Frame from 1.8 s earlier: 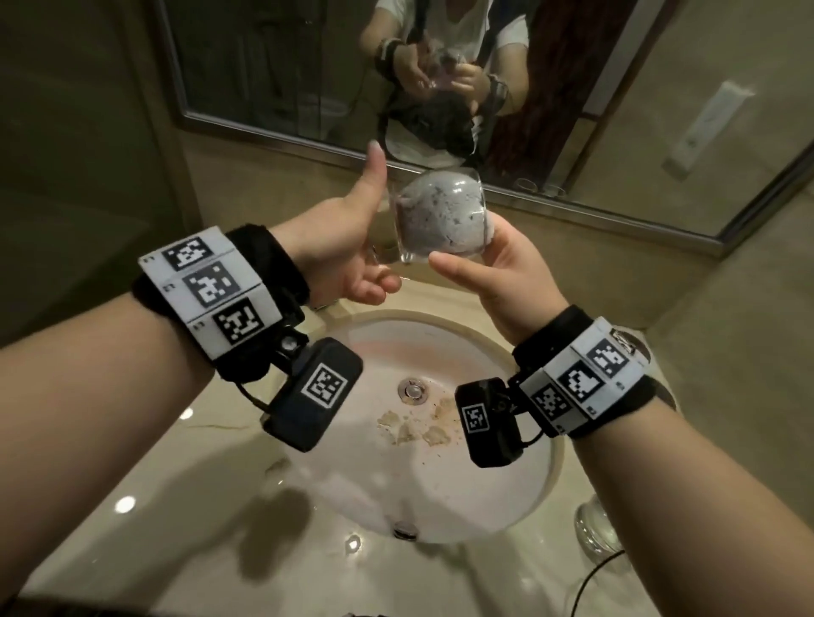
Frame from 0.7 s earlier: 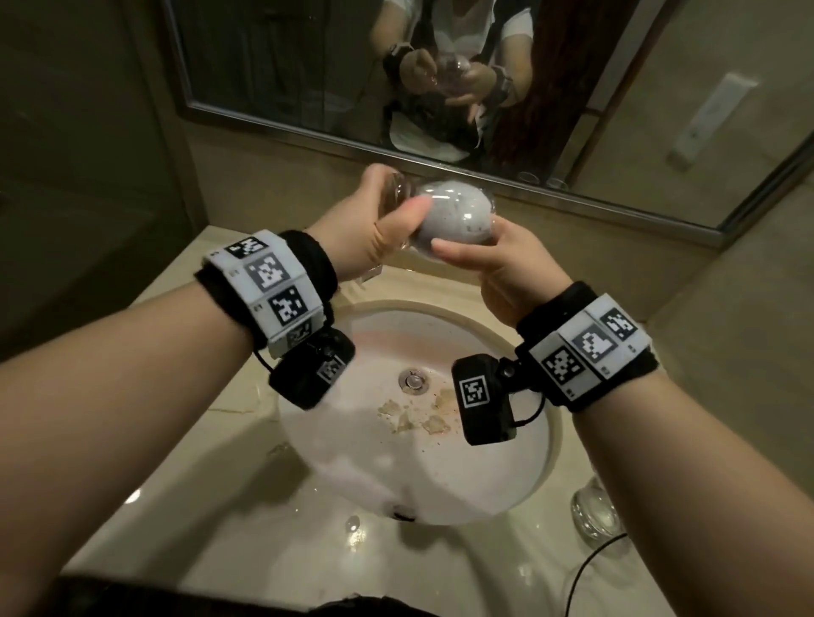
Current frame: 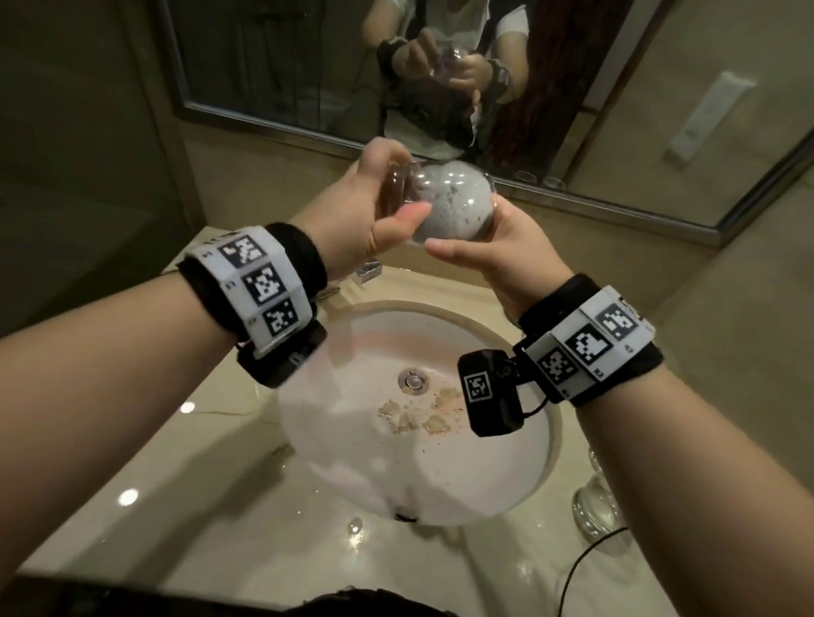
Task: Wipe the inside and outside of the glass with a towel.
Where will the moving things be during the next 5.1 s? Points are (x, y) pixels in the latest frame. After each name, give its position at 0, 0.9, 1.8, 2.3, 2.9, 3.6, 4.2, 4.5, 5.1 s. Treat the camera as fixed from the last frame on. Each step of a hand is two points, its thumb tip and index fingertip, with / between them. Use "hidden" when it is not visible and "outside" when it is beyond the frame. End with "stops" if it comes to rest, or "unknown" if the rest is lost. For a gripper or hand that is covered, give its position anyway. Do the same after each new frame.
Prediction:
clear drinking glass: (440, 201) (431, 188) (344, 285) (337, 292) (367, 261) (377, 239) (385, 238) (400, 240) (397, 232)
gray and purple towel: (453, 200) (453, 188) (388, 256) (373, 286) (402, 251) (420, 226) (429, 221) (436, 221) (438, 213)
left hand: (434, 198)/(412, 156) (414, 220)/(407, 142) (323, 265)/(319, 262) (311, 254)/(343, 298) (334, 220)/(367, 268) (362, 199)/(388, 244) (384, 255)/(365, 215) (388, 216)/(379, 233) (373, 207)/(381, 227)
right hand: (424, 251)/(436, 196) (432, 242)/(435, 190) (388, 254)/(376, 232) (379, 302)/(372, 263) (403, 264)/(397, 235) (419, 238)/(411, 215) (426, 217)/(414, 213) (431, 217)/(423, 208) (432, 216)/(425, 199)

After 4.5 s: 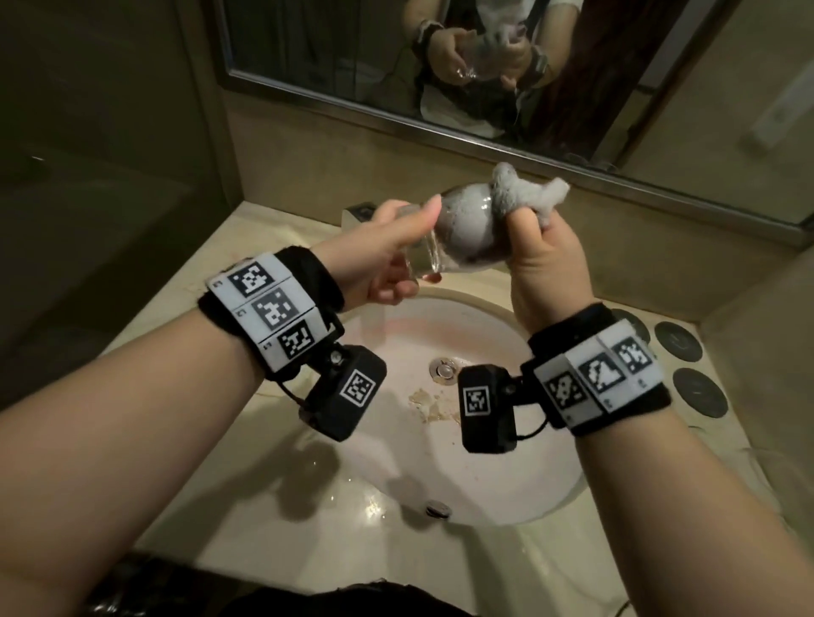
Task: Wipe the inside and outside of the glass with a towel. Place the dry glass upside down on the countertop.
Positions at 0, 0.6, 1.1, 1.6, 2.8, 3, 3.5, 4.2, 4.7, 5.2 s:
clear drinking glass: (458, 229) (456, 219) (454, 251) (464, 248) (445, 243) (429, 247) (448, 249) (533, 386) (633, 440) (721, 469)
gray and purple towel: (501, 210) (508, 200) (499, 234) (507, 217) (553, 184) (506, 218) (465, 326) (570, 554) (618, 596) (618, 596)
left hand: (448, 201)/(433, 219) (434, 192)/(436, 213) (469, 301)/(445, 227) (478, 219)/(447, 228) (427, 231)/(469, 260) (425, 245)/(451, 251) (459, 320)/(448, 214) (570, 500)/(543, 372) (723, 562)/(657, 435) (765, 562)/(717, 435)
right hand: (497, 205)/(487, 195) (504, 205)/(495, 185) (493, 228)/(485, 228) (502, 210)/(492, 219) (544, 222)/(558, 176) (512, 253)/(509, 211) (492, 329)/(474, 313) (594, 572)/(588, 553) (680, 613)/(684, 576) (795, 551)/(788, 455)

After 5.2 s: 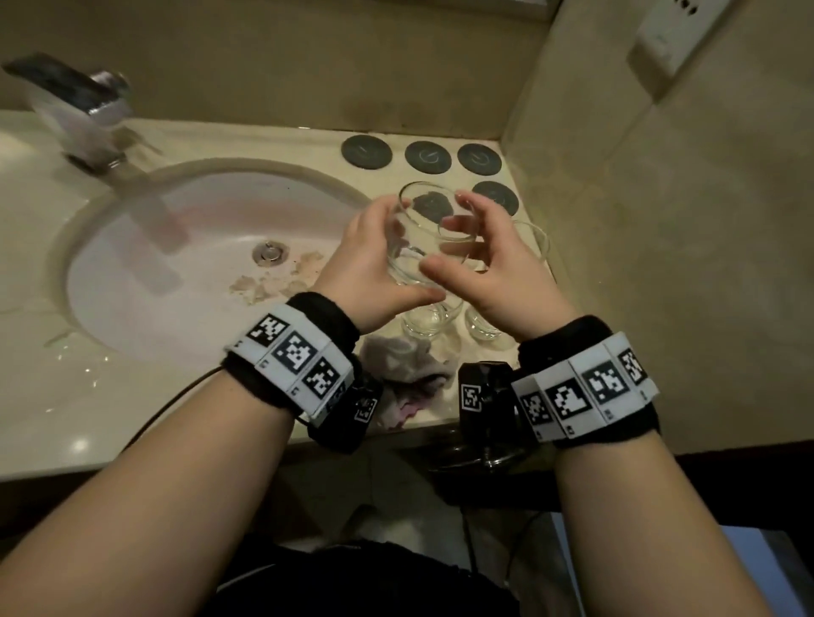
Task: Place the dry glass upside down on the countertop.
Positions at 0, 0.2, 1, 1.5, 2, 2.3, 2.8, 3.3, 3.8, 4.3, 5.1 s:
clear drinking glass: (432, 233) (495, 230) (568, 283) (555, 304) (557, 302) (545, 315) stops
clear drinking glass: (426, 315) (426, 315) (426, 315) (426, 315) (445, 300) (443, 295) (384, 219) (213, 124) (224, 76) (357, 78) (354, 117)
left hand: (445, 290)/(406, 196) (486, 292)/(466, 176) (461, 297)/(445, 241) (469, 311)/(452, 251) (460, 322)/(452, 262) (448, 319)/(450, 262) (394, 209)/(367, 168) (193, 100)/(208, 104) (154, 146)/(152, 124) (262, 124)/(263, 118) (292, 131)/(294, 128)
right hand: (415, 256)/(451, 191) (460, 260)/(519, 190) (549, 287)/(604, 254) (534, 309)/(584, 277) (536, 317)/(594, 269) (560, 306)/(617, 256) (457, 180)/(457, 173) (235, 101)/(260, 96) (235, 98)/(249, 34) (358, 93)/(378, 50) (352, 127)/(363, 98)

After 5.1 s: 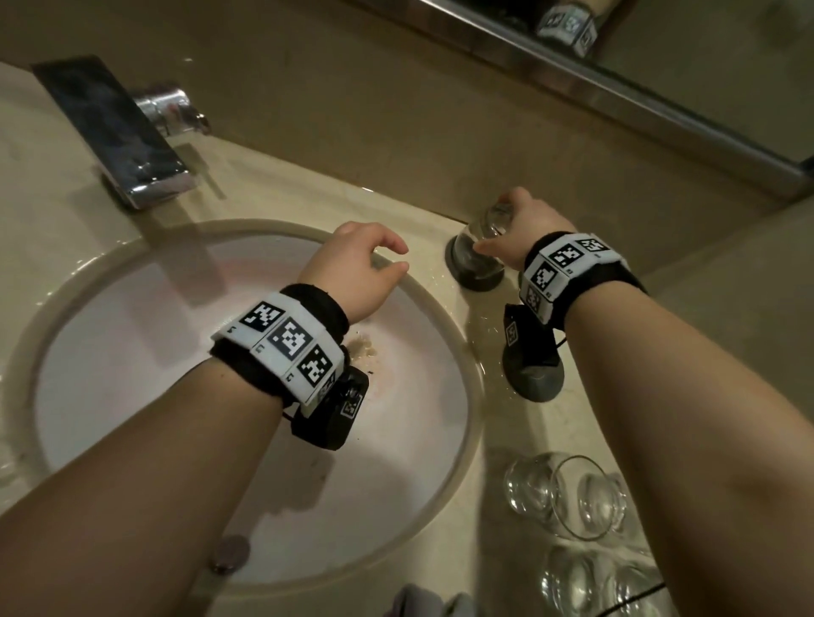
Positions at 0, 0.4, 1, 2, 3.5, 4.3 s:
clear drinking glass: (562, 492) (562, 492) (562, 492) (562, 492) (577, 299) (568, 270)
left hand: (404, 257)/(406, 244) (398, 264)/(400, 255) (394, 275)/(394, 266) (524, 459)/(543, 429) (478, 316)/(460, 288) (489, 284)/(494, 286)
right hand: (475, 244)/(499, 204) (477, 243)/(508, 207) (475, 249)/(503, 212) (595, 291)/(606, 292) (572, 311)/(590, 222) (575, 272)/(585, 221)

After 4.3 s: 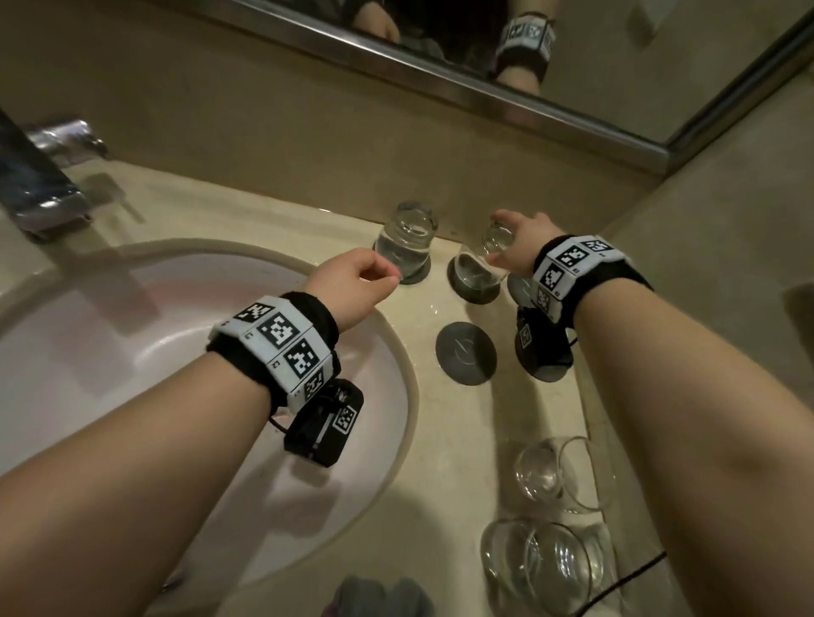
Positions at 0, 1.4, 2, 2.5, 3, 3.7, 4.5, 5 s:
clear drinking glass: (534, 562) (534, 562) (509, 455) (383, 291) (306, 275) (562, 259) (551, 270) (546, 272)
left hand: (399, 275)/(402, 275) (563, 537)/(525, 492) (470, 443)/(490, 427) (334, 331)/(355, 310) (242, 235)/(294, 287) (392, 255)/(391, 283) (450, 260)/(441, 280) (435, 261)/(433, 285)
right hand: (489, 258)/(494, 212) (583, 382)/(601, 339) (569, 397)/(563, 385) (439, 270)/(422, 272) (328, 261)/(344, 195) (541, 264)/(573, 196) (551, 277)/(566, 233) (547, 280)/(561, 238)

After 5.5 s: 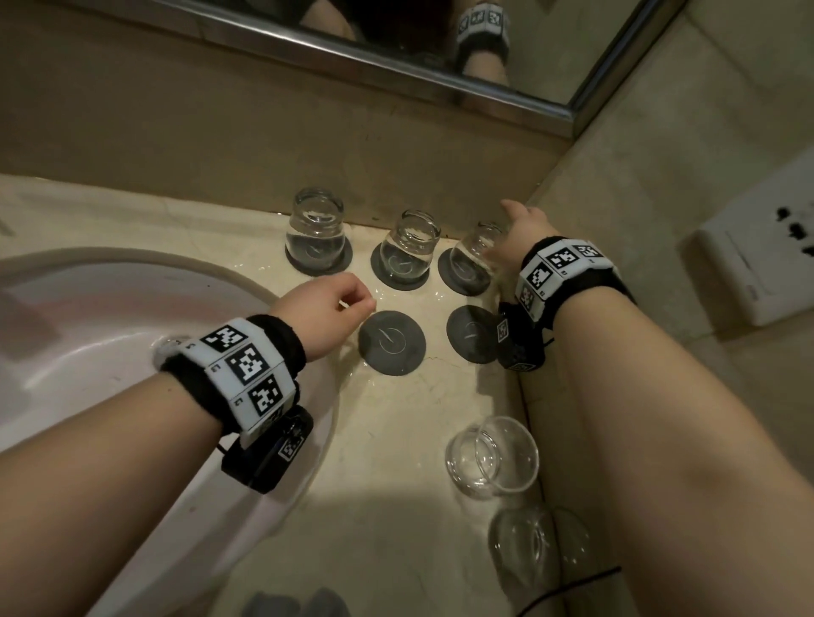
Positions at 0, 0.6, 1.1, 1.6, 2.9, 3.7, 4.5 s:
clear drinking glass: (492, 458) (499, 456) (459, 394) (343, 272) (386, 328) (384, 330) (399, 350)
left hand: (375, 296)/(374, 302) (488, 485)/(491, 458) (463, 407)/(436, 418) (309, 278)/(329, 304) (260, 319)/(269, 309) (307, 333)/(317, 332) (519, 571)/(533, 529)
right hand: (483, 251)/(505, 199) (538, 339)/(551, 302) (503, 349)/(511, 323) (365, 256)/(404, 229) (377, 330)/(397, 279) (391, 310)/(432, 263) (569, 425)/(596, 399)

